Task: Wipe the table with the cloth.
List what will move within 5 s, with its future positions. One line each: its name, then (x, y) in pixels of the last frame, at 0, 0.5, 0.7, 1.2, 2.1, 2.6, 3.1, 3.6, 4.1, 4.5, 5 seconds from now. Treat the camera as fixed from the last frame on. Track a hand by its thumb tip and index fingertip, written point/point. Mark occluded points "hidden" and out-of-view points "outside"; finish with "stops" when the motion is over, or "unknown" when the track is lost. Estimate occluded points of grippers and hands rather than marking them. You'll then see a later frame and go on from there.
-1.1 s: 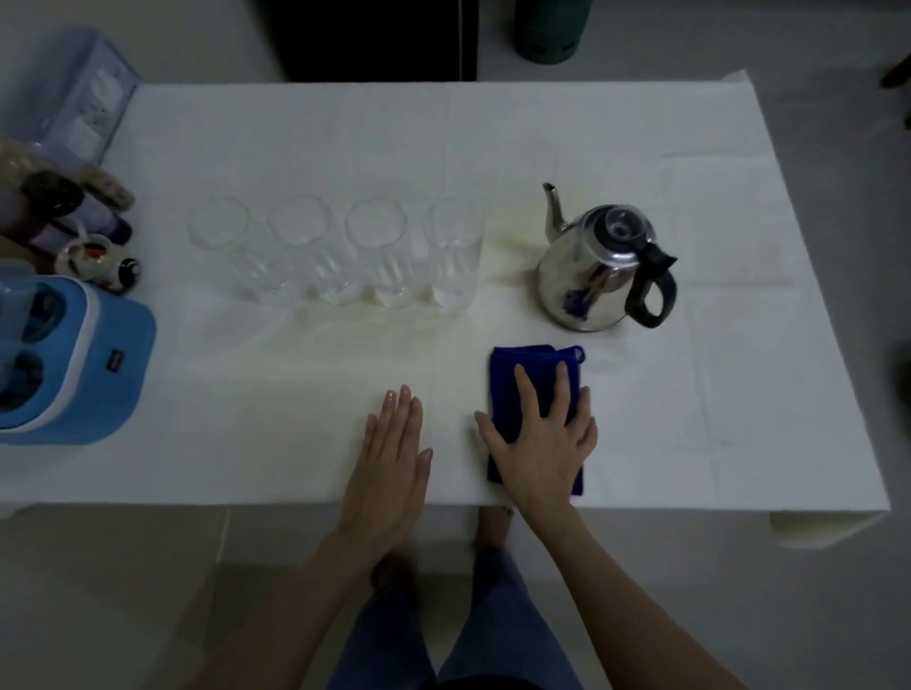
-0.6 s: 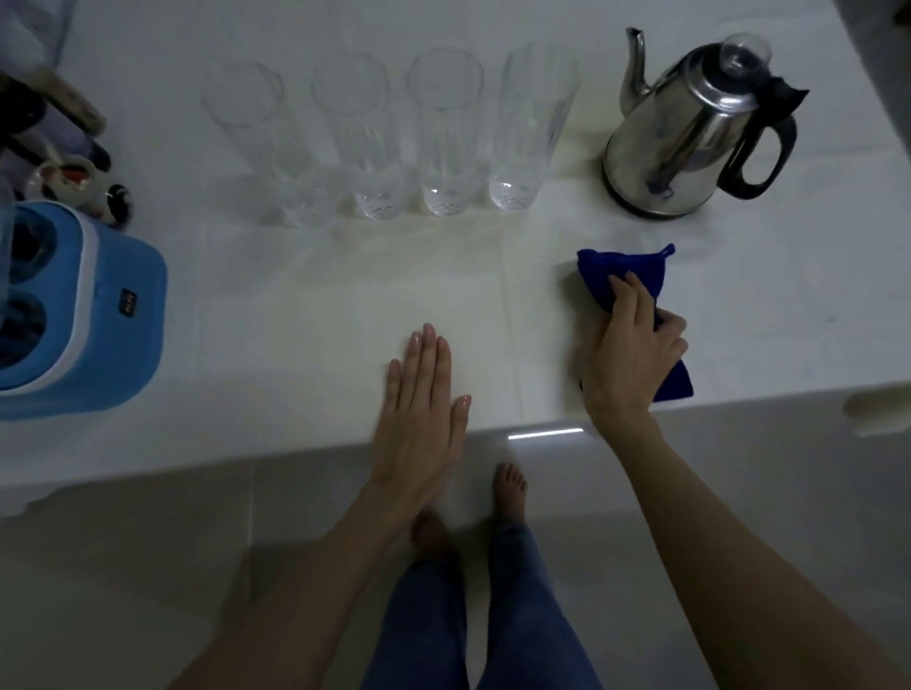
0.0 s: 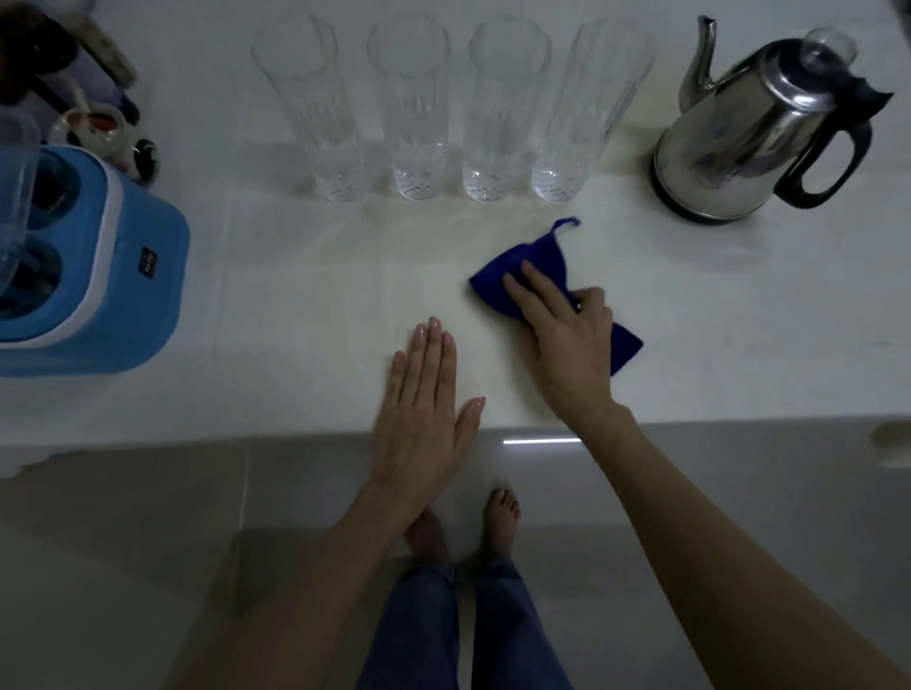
dark blue cloth: (555, 302) (608, 281) (518, 281) (628, 309) (614, 289) (428, 311) (444, 266) (449, 265) (352, 332) (395, 277) (502, 359)
left hand: (475, 391)/(439, 337) (453, 381)/(416, 325) (376, 352)/(335, 304) (360, 344)/(312, 305) (316, 327)/(275, 291) (299, 326)/(266, 290) (285, 326)/(251, 290) (264, 342)/(230, 304) (245, 353)/(213, 311) (239, 349)/(214, 310) (244, 359)/(206, 325)
right hand: (535, 318)/(519, 279) (586, 271)/(585, 233) (505, 287)/(483, 251) (613, 309)/(606, 263) (590, 280)/(612, 235) (433, 326)/(394, 304) (425, 270)/(430, 214) (441, 276)/(421, 225) (360, 360)/(311, 334) (379, 293)/(357, 255) (503, 382)/(466, 343)

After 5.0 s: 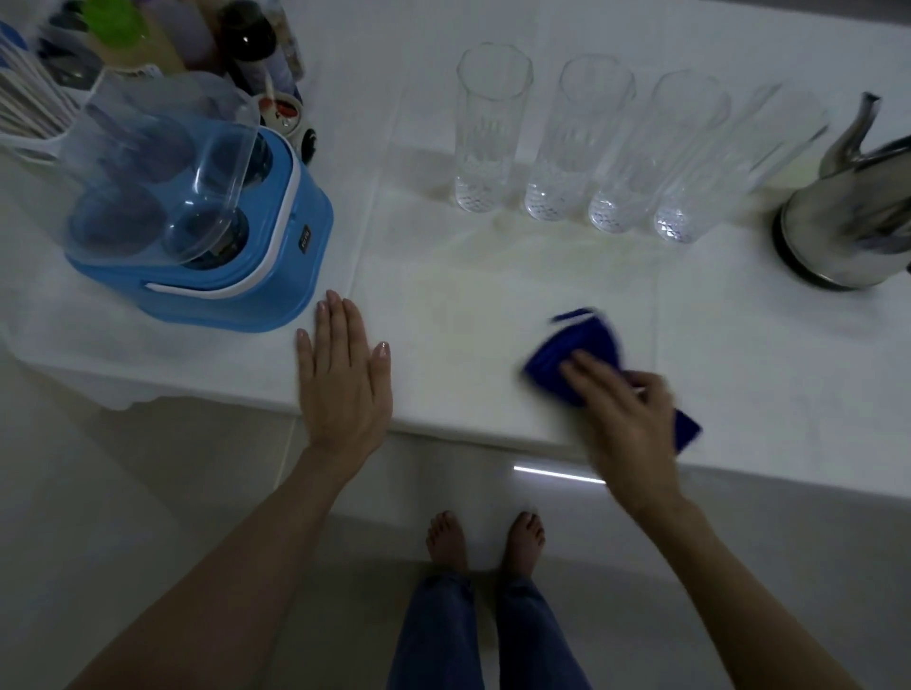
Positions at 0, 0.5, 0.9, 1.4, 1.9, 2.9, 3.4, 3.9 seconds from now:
dark blue cloth: (609, 384) (499, 417) (673, 381) (794, 393) (576, 297) (677, 366) (871, 455) (780, 398)
left hand: (373, 341)/(339, 304) (371, 344)/(339, 306) (380, 345)/(340, 309) (434, 325)/(394, 290) (433, 323)/(398, 288) (671, 305)/(665, 321) (860, 347)/(848, 363) (760, 318)/(751, 308)
right hand: (604, 406)/(577, 363) (499, 437)/(464, 409) (647, 378)/(646, 337) (775, 376)/(789, 349) (561, 315)/(549, 273) (679, 390)/(729, 307) outside (811, 385)/(796, 337)

